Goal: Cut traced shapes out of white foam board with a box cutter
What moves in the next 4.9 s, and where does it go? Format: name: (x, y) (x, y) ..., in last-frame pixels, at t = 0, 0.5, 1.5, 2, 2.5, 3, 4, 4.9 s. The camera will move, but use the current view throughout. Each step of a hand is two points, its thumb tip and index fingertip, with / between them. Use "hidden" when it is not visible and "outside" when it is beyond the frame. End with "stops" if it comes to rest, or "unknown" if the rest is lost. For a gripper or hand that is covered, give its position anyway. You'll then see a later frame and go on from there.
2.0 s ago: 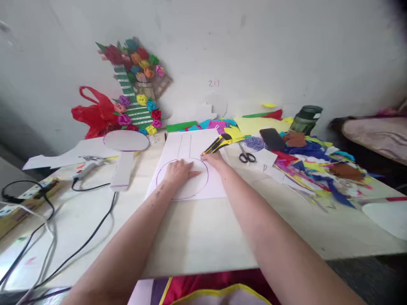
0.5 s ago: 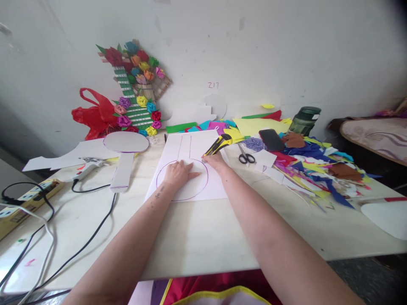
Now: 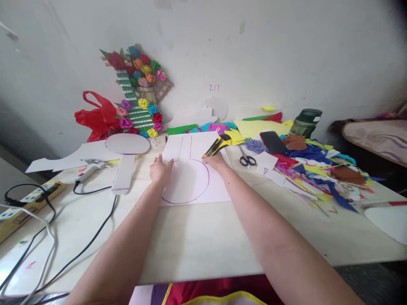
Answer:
yellow and black box cutter: (216, 147) (213, 138) (216, 146) stops
left hand: (172, 160)/(160, 155) (160, 163)/(159, 161) (204, 172)/(204, 167) stops

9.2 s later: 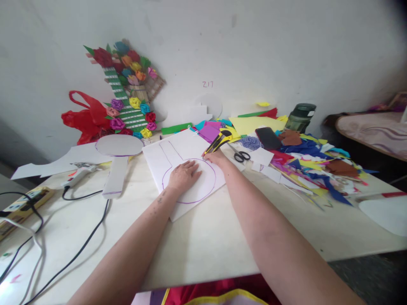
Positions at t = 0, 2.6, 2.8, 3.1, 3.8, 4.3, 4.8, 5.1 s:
white foam board with purple traced outline: (188, 169) (172, 168) (176, 172) stops
yellow and black box cutter: (216, 144) (206, 139) (209, 143) stops
left hand: (200, 173)/(200, 167) (132, 166)/(134, 169) (135, 168)/(123, 164) (190, 164)/(195, 162) (196, 168)/(196, 170) stops
right hand: (205, 158)/(203, 156) (195, 156)/(194, 153) stops

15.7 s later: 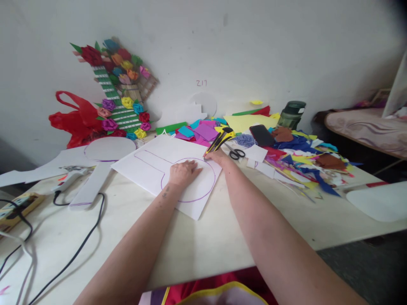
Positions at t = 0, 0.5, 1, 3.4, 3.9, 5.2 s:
white foam board with purple traced outline: (171, 169) (171, 169) (173, 170) (159, 174) hidden hidden
yellow and black box cutter: (218, 141) (216, 142) (216, 141) (209, 143) stops
left hand: (200, 169)/(198, 167) (201, 169)/(199, 167) (164, 157)/(155, 155) (197, 168)/(187, 157) unknown
right hand: (206, 157)/(204, 155) (204, 157)/(204, 155) (205, 157)/(204, 154) (196, 155)/(195, 154) stops

